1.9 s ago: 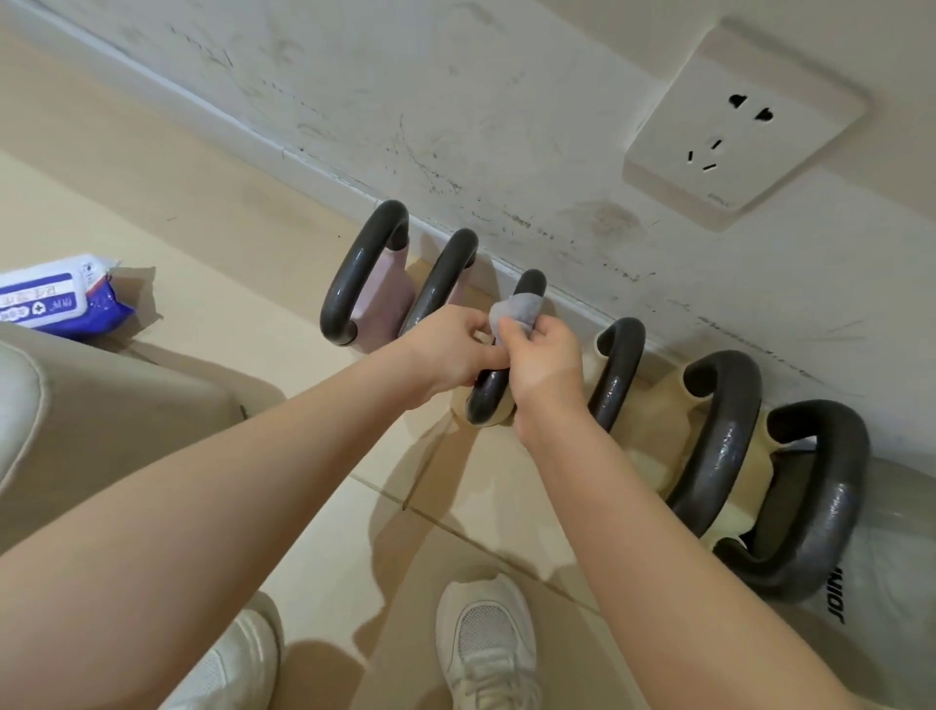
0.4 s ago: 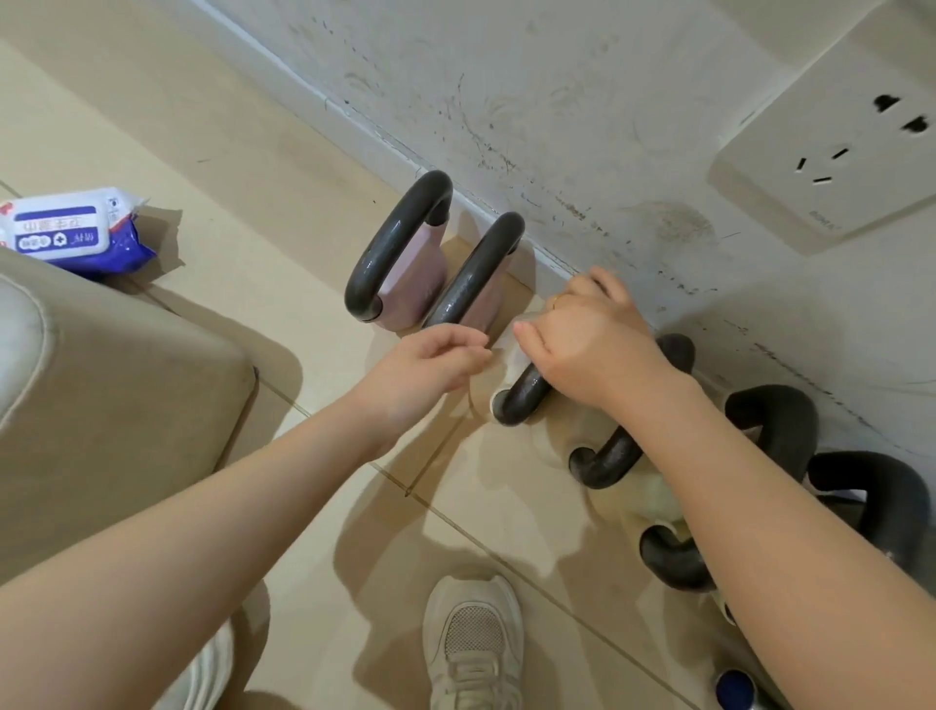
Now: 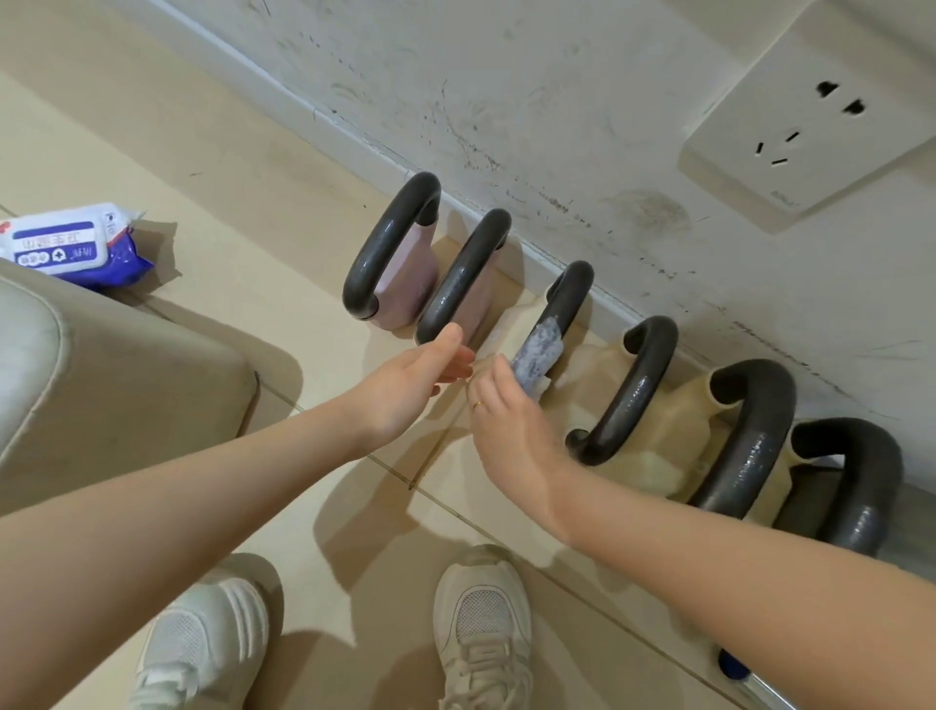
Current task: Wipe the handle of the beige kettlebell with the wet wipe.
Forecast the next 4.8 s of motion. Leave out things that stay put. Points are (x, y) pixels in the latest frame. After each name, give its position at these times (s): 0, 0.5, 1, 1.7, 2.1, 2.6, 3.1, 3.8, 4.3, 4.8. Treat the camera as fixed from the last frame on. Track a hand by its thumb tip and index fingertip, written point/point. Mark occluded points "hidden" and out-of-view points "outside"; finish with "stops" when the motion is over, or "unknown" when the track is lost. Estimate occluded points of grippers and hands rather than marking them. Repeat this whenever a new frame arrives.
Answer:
white wet wipe: (537, 356) (504, 349) (570, 252) (561, 318) (512, 394) (481, 360) (535, 342) (527, 312) (584, 282) (514, 360)
left hand: (451, 321)/(476, 353) (461, 277)/(498, 312) (526, 340)/(528, 355) (516, 344)/(523, 349) (477, 311)/(512, 352) (448, 300)/(501, 339) (457, 301)/(495, 344) (559, 356)/(534, 359) (548, 353)/(536, 371) (490, 333)/(500, 353)
right hand: (477, 424)/(480, 383) (506, 337)/(515, 308) (581, 247)/(554, 269) (557, 311)/(547, 304) (475, 394)/(524, 372) (482, 380)/(499, 344) (546, 282)/(536, 291) (539, 270)/(542, 304) (566, 278)/(578, 272) (566, 364)/(518, 344)

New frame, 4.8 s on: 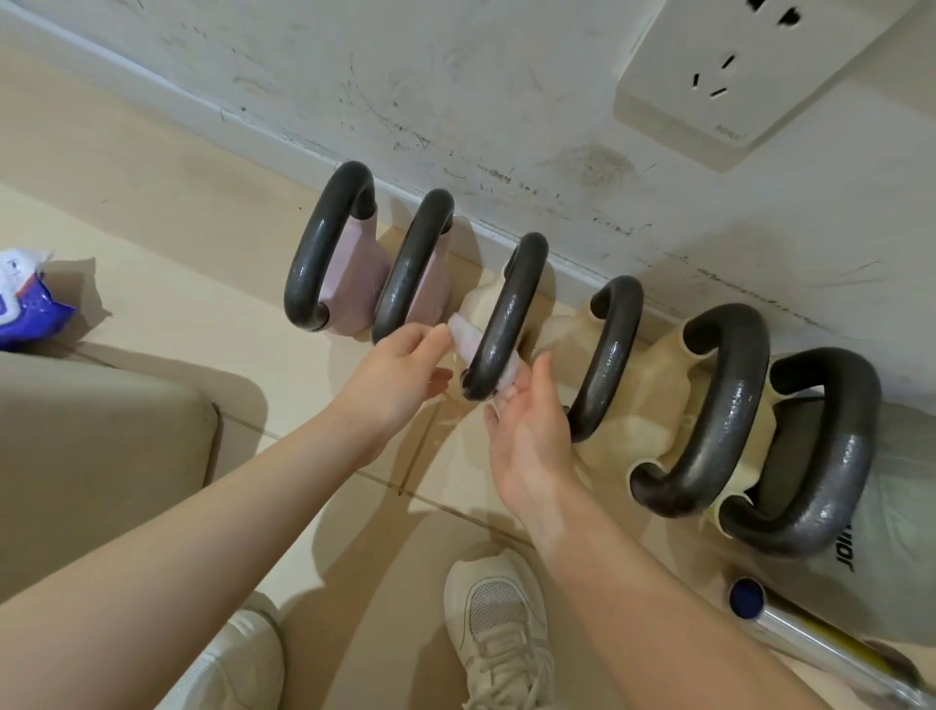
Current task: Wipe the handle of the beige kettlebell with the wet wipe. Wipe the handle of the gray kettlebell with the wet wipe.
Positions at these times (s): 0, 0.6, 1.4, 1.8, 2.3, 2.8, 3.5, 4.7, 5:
white wet wipe: (480, 348) (476, 405) (489, 318) (496, 273) (509, 293) (523, 315) (603, 418) (758, 382) (615, 392)
left hand: (449, 324)/(465, 342) (430, 319)/(463, 347) (400, 287)/(445, 316) (410, 280)/(452, 310) (498, 343)/(507, 317) (504, 340)/(495, 331) (608, 435)/(580, 429) (593, 367)/(589, 354) (595, 365)/(604, 339)
right hand: (534, 343)/(481, 331) (457, 412)/(484, 364) unknown

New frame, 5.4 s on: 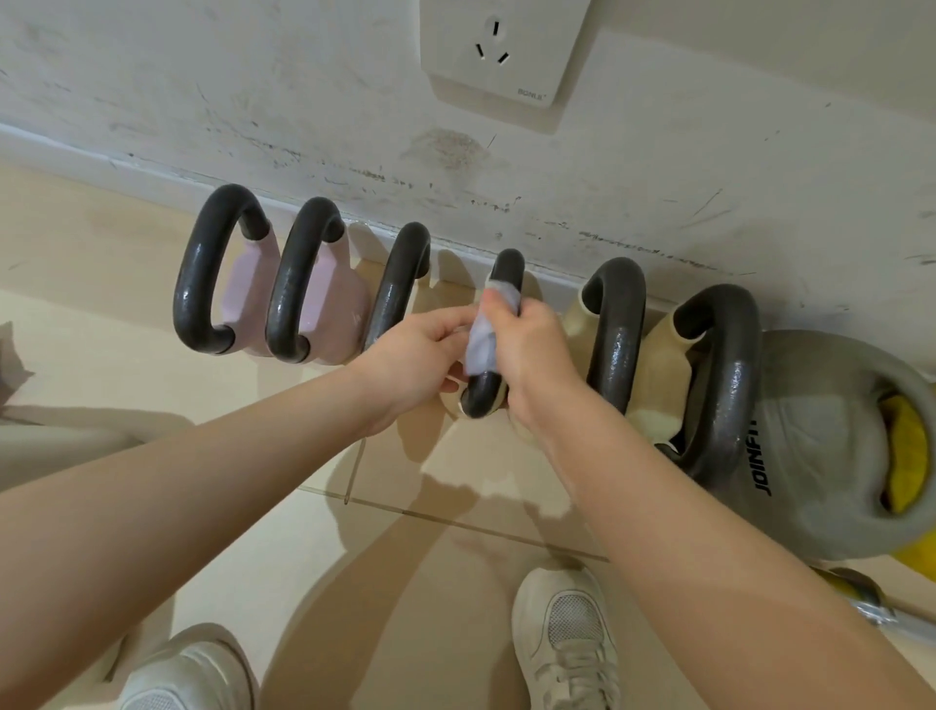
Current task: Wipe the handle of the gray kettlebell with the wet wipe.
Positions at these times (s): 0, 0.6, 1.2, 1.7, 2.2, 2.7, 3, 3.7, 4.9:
white wet wipe: (487, 328) (491, 318) (501, 262) (503, 294) (506, 325) (477, 365) (459, 392) (480, 413) (510, 245)
left hand: (472, 328)/(512, 317) (498, 355)/(516, 333) (505, 374)/(494, 361) (506, 372)/(500, 352) (404, 363)/(419, 372) (366, 317)/(427, 345) (411, 340)/(451, 376) (464, 394)/(493, 374) (512, 350)/(512, 333)
right hand: (485, 287)/(483, 304) (493, 304)/(508, 277) (500, 246)/(487, 239) (466, 270)/(495, 308) (458, 389)/(464, 368) (467, 417)/(448, 362) (466, 369)/(462, 311) (456, 402)/(480, 364) (509, 242)/(496, 256)

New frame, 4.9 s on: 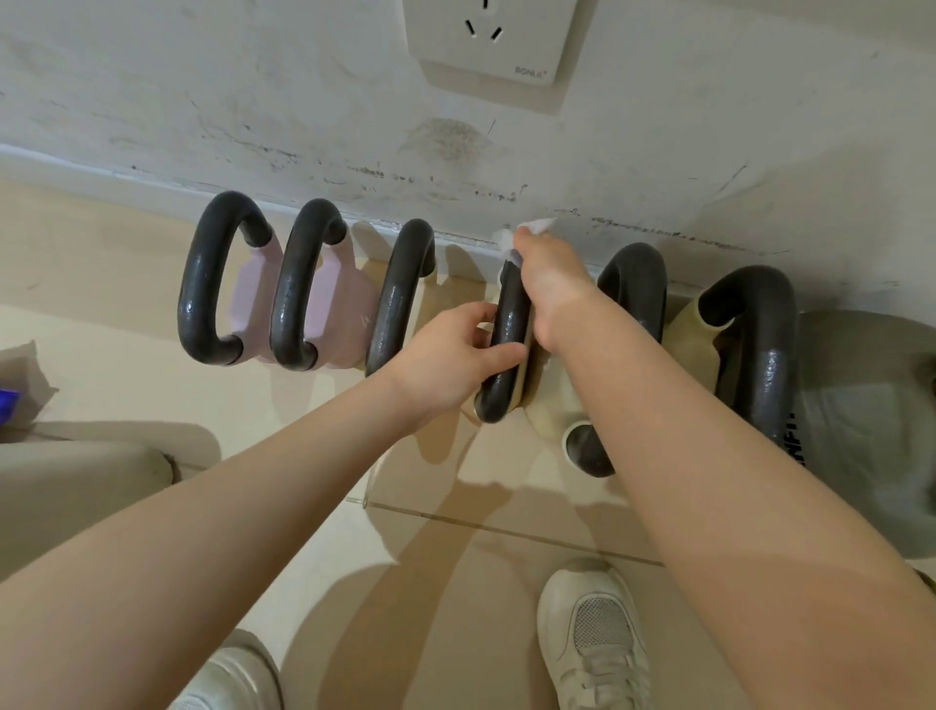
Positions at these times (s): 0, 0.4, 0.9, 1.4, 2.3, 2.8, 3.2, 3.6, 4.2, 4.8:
white wet wipe: (518, 237) (521, 230) (490, 318) (445, 447) (693, 396) (659, 307) (634, 288) (649, 299) (656, 265) (604, 271)
left hand: (523, 350)/(523, 331) (522, 352)/(528, 327) (488, 395)/(498, 371) (463, 294)/(494, 305) (650, 366)/(660, 375) (643, 331)/(621, 299) (647, 332)/(632, 287) (650, 333)/(632, 283) (637, 333)/(628, 273) (618, 327)/(614, 296)
right hand: (516, 234)/(503, 250) (527, 225)/(519, 239) (463, 320)/(498, 351) (451, 413)/(434, 441) (696, 393)/(664, 382) (695, 310)/(649, 328) (655, 309)/(658, 282) (663, 322)/(660, 287) (648, 261)/(645, 254) (602, 266)/(622, 293)

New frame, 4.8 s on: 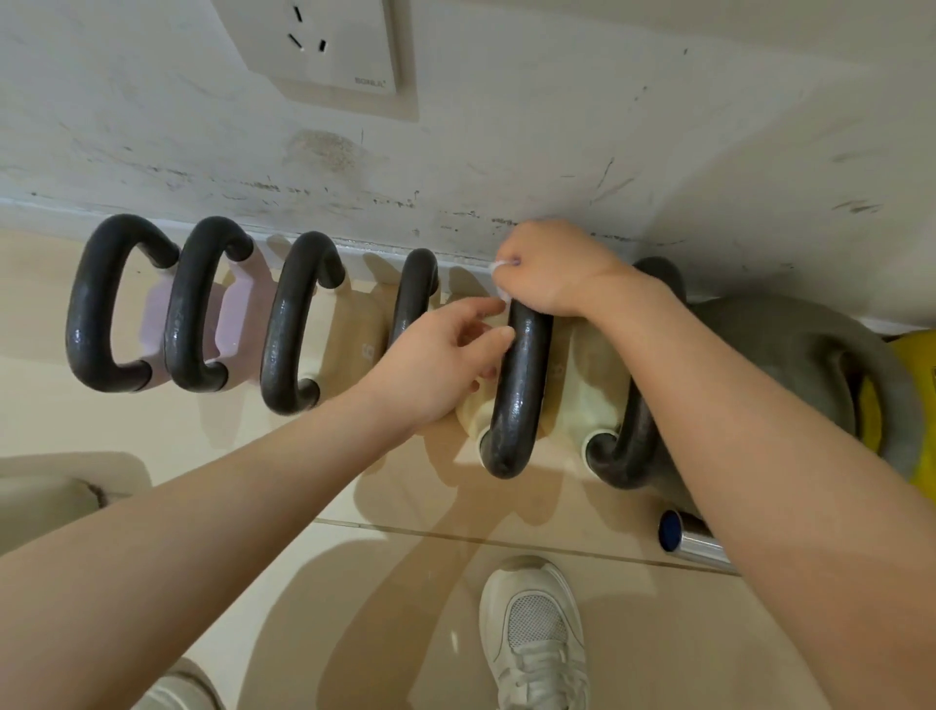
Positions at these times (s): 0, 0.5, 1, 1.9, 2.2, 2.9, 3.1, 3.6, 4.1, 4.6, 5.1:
white wet wipe: (502, 272) (488, 359) (474, 449) (510, 459) (521, 446) (540, 266) (539, 285) (551, 245) (513, 251) (506, 304) (499, 359)
left hand: (507, 329)/(510, 297) (412, 309)/(455, 288) (456, 363)/(490, 351) (484, 403)/(511, 429) (482, 374)/(517, 417) (508, 323)/(542, 346) (533, 316)/(548, 303) (549, 314)/(525, 255) (540, 318)/(518, 260) (436, 289)/(464, 307) (428, 288)/(472, 309)
right hand: (500, 268)/(520, 294) (470, 434)/(498, 427) (489, 441)/(482, 396) (471, 454)/(515, 422) (473, 438)/(533, 397) (541, 281)/(553, 242) (539, 301)/(558, 265) (551, 265)/(544, 261) (560, 215)/(511, 240) (461, 356)/(494, 381) (499, 441)/(497, 408)

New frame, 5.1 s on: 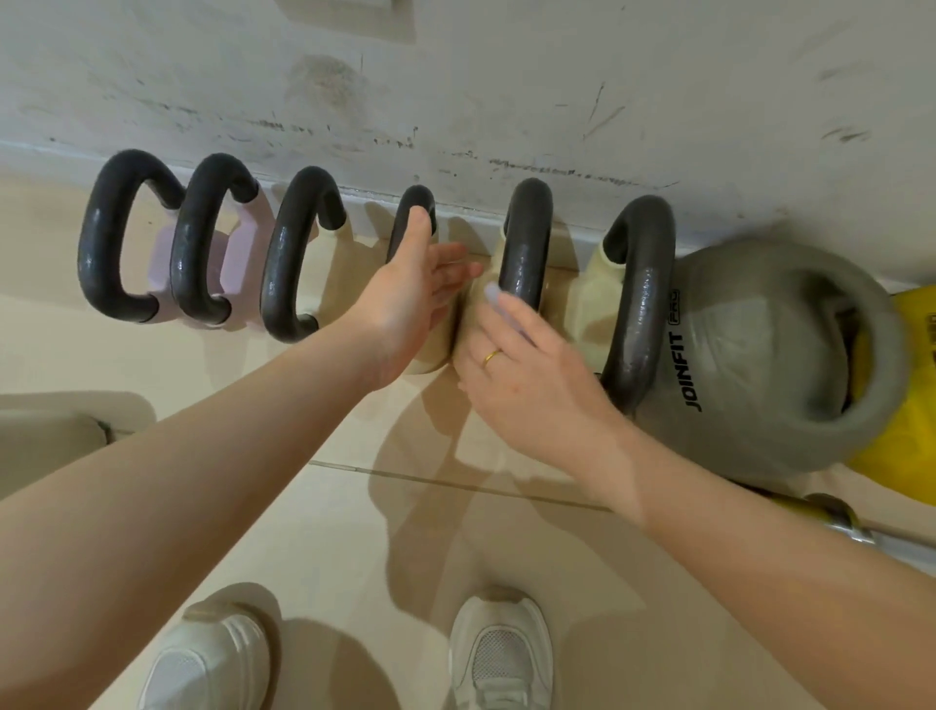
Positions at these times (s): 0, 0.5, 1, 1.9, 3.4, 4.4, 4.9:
white wet wipe: (491, 293) (506, 243) (537, 175) (530, 345) (653, 349) (599, 379) (574, 392)
left hand: (422, 211)/(467, 246) (420, 215)/(479, 265) (518, 296)/(506, 233) (517, 288)/(503, 237) (647, 309)/(628, 256) (622, 227)/(609, 261) (603, 250)/(607, 288)
right hand: (489, 371)/(490, 344) (483, 312)/(514, 229) (530, 186)/(537, 170) (498, 393)/(527, 333) (632, 385)/(656, 341) (574, 425)/(591, 377) (603, 433)/(579, 380)

